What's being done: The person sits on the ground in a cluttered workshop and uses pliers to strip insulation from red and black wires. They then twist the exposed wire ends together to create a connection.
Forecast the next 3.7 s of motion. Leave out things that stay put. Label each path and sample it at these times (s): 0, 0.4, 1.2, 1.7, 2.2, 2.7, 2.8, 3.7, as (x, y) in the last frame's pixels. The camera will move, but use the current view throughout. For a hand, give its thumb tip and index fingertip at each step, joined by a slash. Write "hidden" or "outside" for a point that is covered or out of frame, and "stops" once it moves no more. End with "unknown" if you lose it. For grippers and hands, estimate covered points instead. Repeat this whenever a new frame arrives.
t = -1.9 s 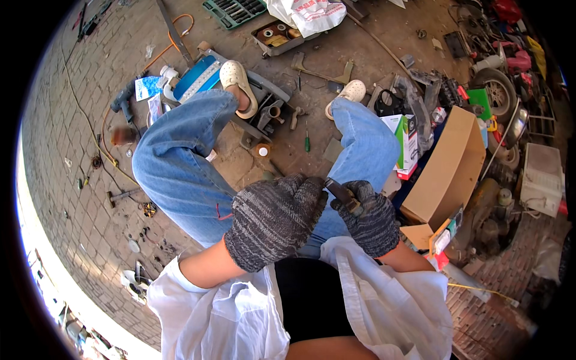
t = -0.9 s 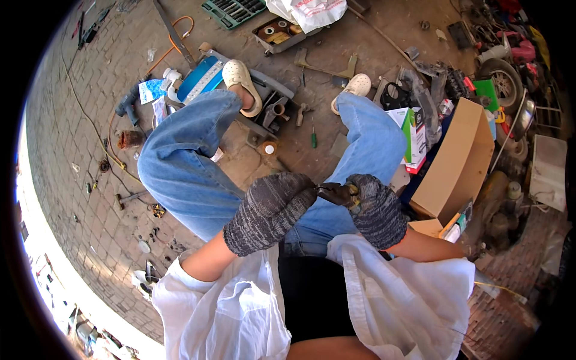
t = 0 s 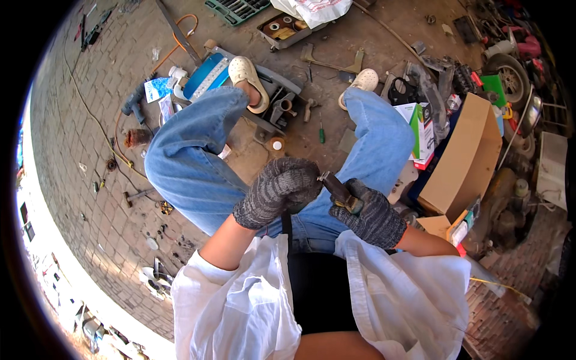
pliers with yellow-green handles: (343, 195) (353, 185) (337, 137) (291, 165) (228, 202) (236, 210) stops
red and black wire: (320, 178) (310, 154) (253, 115) (229, 77) (219, 85) (235, 98) (241, 102) (279, 120)
small dark thread snips: (311, 74) (311, 74) (311, 74) (311, 74) (311, 74) (311, 74) (311, 74) (302, 91)
left hand: (302, 170)/(314, 175) (302, 167)/(313, 143) (254, 126)/(261, 124) (225, 84)/(240, 83) (222, 89)/(234, 87) (243, 104)/(245, 102) (251, 106)/(249, 105) (280, 123)/(280, 124)
right hand: (333, 212)/(340, 194) (344, 207)/(340, 186) (327, 135)/(323, 139) (296, 169)/(299, 169) (236, 192)/(234, 188) (312, 96)/(317, 99) (309, 83)/(316, 87) (307, 110)/(308, 106)

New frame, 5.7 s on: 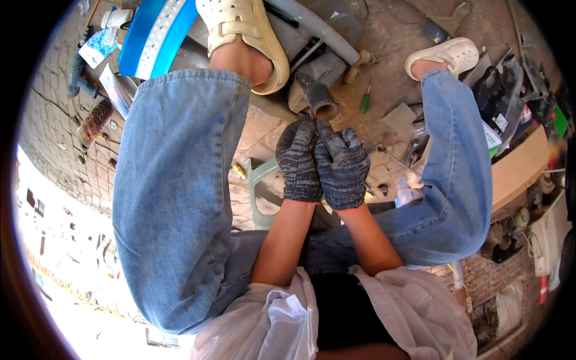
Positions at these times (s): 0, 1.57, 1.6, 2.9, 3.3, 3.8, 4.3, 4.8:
red and black wire: (313, 115) (364, 335) (364, 336) outside outside outside stops
left hand: (307, 125)/(310, 120) (356, 338)/(362, 325) (355, 341)/(361, 327) outside/(348, 357) outside/(349, 359) outside stops
right hand: (322, 144)/(321, 122) (370, 338)/(375, 339) (370, 338)/(375, 339) (353, 359)/outside (350, 356)/outside (342, 351)/outside (344, 356)/outside (341, 354)/outside

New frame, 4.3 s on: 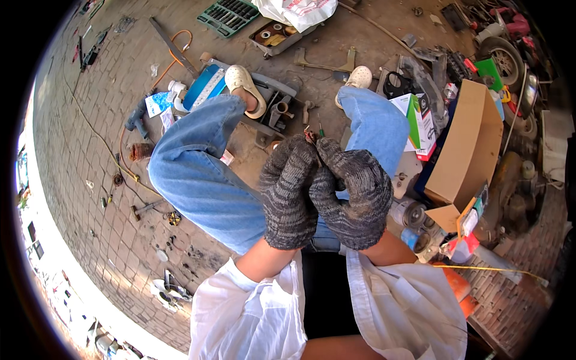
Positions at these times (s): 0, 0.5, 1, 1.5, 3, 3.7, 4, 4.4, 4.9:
red and black wire: (311, 139) (310, 140) (309, 140) (330, 159) (334, 150) (344, 171) (341, 146) (323, 118) (309, 101)
small dark thread snips: (318, 155) (319, 155) (322, 162) (341, 127) (364, 115) (347, 146) hidden hidden hidden
left hand: (301, 155)/(310, 139) (301, 153)/(311, 141) (302, 151)/(310, 144) (321, 171)/(322, 159) (332, 161)/(321, 125) (335, 180)/(336, 160) (327, 156)/(333, 144) (318, 125)/(318, 109) (293, 101)/(297, 101)
right hand: (321, 177)/(320, 145) (317, 180)/(319, 144) (327, 179)/(330, 145) (337, 166)/(335, 153) (357, 148)/(354, 133) (379, 167)/(358, 163) (377, 138)/(355, 140) (354, 112)/(346, 114) (328, 93)/(321, 98)

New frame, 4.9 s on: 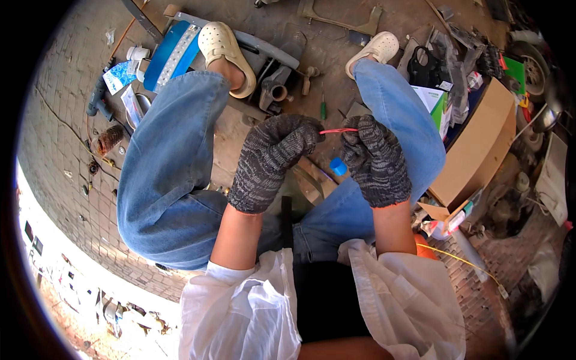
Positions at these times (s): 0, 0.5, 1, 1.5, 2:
red and black wire: (331, 131) (292, 107) (275, 98) (276, 101) (271, 103)
left hand: (309, 137)/(312, 125) (281, 113)/(278, 108) (268, 105)/(268, 98) (272, 107)/(270, 104) (273, 107)/(272, 100)
right hand: (364, 125)/(350, 122) (307, 111)/(307, 101) (292, 103)/(287, 94) (295, 101)/(296, 97) (294, 100)/(292, 95)

